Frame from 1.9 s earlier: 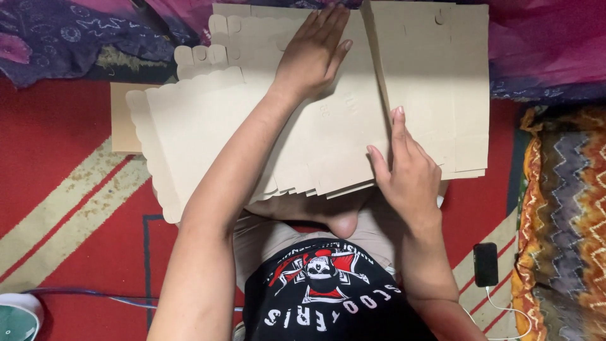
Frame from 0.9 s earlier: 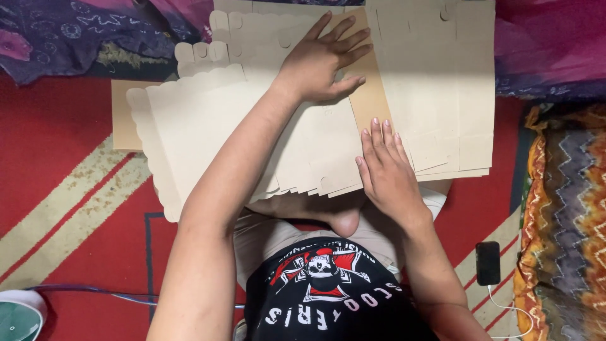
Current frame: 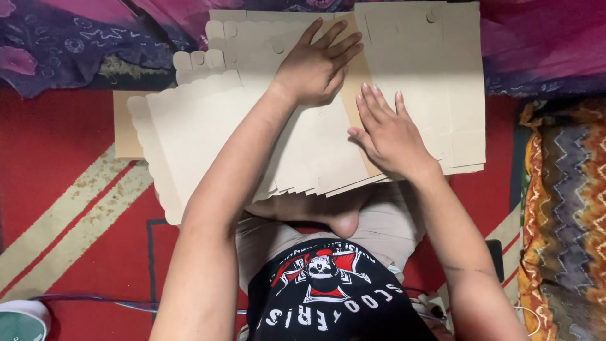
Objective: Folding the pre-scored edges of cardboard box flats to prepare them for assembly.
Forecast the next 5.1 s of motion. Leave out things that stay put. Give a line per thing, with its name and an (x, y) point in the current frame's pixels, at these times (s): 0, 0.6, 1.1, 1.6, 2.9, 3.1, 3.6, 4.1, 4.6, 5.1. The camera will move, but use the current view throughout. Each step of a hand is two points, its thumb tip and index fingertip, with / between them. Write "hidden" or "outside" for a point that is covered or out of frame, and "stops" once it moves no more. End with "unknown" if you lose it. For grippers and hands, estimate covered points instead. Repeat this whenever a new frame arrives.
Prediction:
left hand: (347, 69)/(360, 46) (344, 59)/(360, 31) (344, 58)/(360, 27) (345, 58)/(359, 30) (344, 58)/(360, 31) (346, 58)/(357, 28) (343, 54)/(353, 20) stops
right hand: (349, 131)/(358, 95) (335, 105)/(352, 59) (349, 138)/(361, 93) (358, 163)/(370, 118) (340, 113)/(352, 73) (337, 101)/(348, 57) (339, 76)/(345, 39) (344, 99)/(352, 60) (354, 132)/(361, 95) (362, 162)/(369, 125)

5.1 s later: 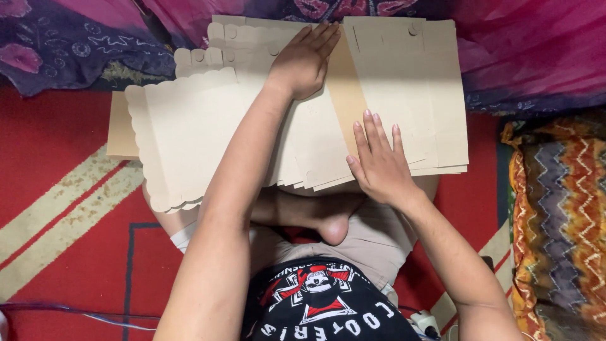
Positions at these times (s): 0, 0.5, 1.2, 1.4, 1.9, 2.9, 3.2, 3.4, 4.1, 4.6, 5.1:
left hand: (328, 58)/(340, 32) (327, 58)/(340, 32) (320, 52)/(324, 32) (312, 53)/(323, 30) (309, 57)/(322, 29) (308, 54)/(321, 30) (307, 54)/(321, 29) (309, 53)/(321, 29) (310, 48)/(322, 28) stops
right hand: (349, 157)/(356, 122) (336, 125)/(344, 91) (322, 74)/(331, 44) (323, 66)/(330, 34) (321, 72)/(330, 39) (344, 131)/(350, 97) (349, 146)/(355, 112) (352, 153)/(356, 118) (324, 80)/(329, 50) (319, 67)/(324, 32) (329, 99)/(332, 65)

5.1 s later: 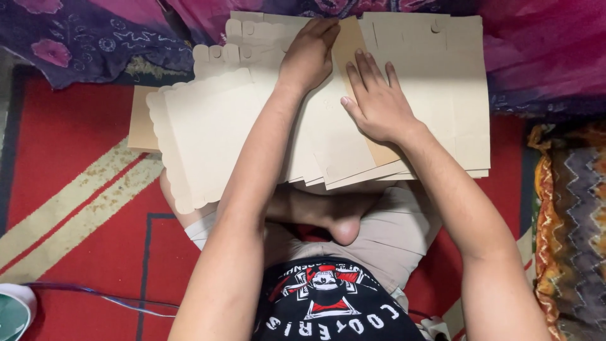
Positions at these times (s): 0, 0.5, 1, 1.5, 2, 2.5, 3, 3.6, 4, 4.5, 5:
right hand: (343, 99)/(348, 65) (357, 134)/(363, 99) (367, 164)/(372, 133) (346, 108)/(347, 76) (334, 66)/(340, 32) (335, 68)/(346, 35) (341, 103)/(352, 68) (356, 159)/(365, 123) (360, 191)/(371, 156) (348, 144)/(352, 108) (328, 85)/(343, 51)

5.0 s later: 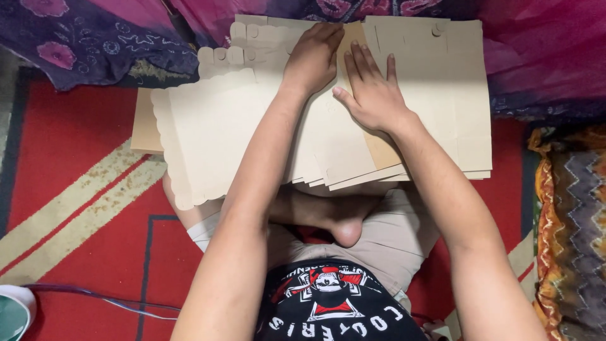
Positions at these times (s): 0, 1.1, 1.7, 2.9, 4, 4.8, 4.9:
right hand: (334, 88)/(348, 55) (336, 106)/(349, 65) (353, 146)/(364, 108) (342, 67)/(341, 32) (339, 78)/(345, 47) (346, 127)/(353, 91) (349, 134)/(355, 99)

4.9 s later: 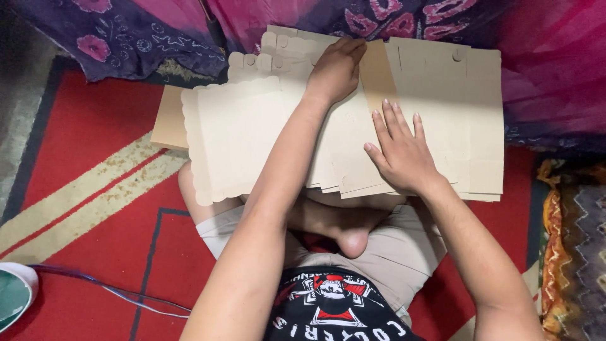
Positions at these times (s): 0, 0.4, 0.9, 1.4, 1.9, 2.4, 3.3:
right hand: (367, 144)/(375, 112) (369, 171)/(380, 135) (363, 126)/(377, 92) (367, 76)/(369, 46) (364, 77)/(368, 51) (368, 79)/(367, 67) (375, 113)/(373, 102)

